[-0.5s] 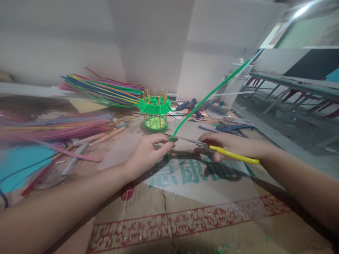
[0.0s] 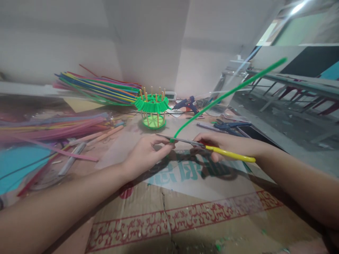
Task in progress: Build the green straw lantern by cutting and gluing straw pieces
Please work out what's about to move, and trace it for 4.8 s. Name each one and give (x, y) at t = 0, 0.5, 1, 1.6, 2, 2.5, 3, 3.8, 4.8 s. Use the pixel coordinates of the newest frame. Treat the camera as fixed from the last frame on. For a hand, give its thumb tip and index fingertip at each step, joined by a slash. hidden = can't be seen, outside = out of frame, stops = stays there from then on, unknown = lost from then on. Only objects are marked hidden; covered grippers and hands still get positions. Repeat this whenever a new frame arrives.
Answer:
scissors with yellow and red handles: (208, 147) (207, 148) (207, 148) (195, 150) stops
long green straw: (225, 95) (222, 93) (198, 90) (190, 131) (187, 130) (193, 116) (194, 111) (192, 109) (200, 106)
bunch of short green straw pieces: (172, 143) (172, 143) (173, 142) (166, 141) (166, 141) (165, 141) (170, 143) (172, 141) (173, 141)
left hand: (172, 145)/(174, 147) (172, 145)/(174, 148) (175, 145)/(175, 149) (169, 135)/(168, 143) (170, 135)/(169, 143) (168, 134)/(168, 141) (174, 142)/(171, 149) stops
right hand: (206, 162)/(195, 149) (203, 162)/(196, 150) (202, 158)/(197, 151) (201, 155)/(187, 146) (188, 130)/(183, 129) (184, 127)/(182, 128) (184, 133)/(177, 129) (174, 136)/(177, 140) (173, 136)/(177, 139)

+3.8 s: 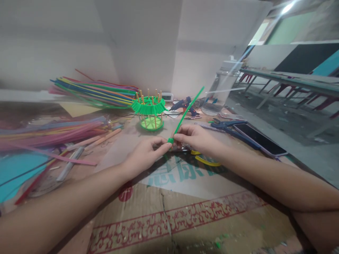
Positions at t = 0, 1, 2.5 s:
long green straw: (188, 109) (195, 107) (190, 104)

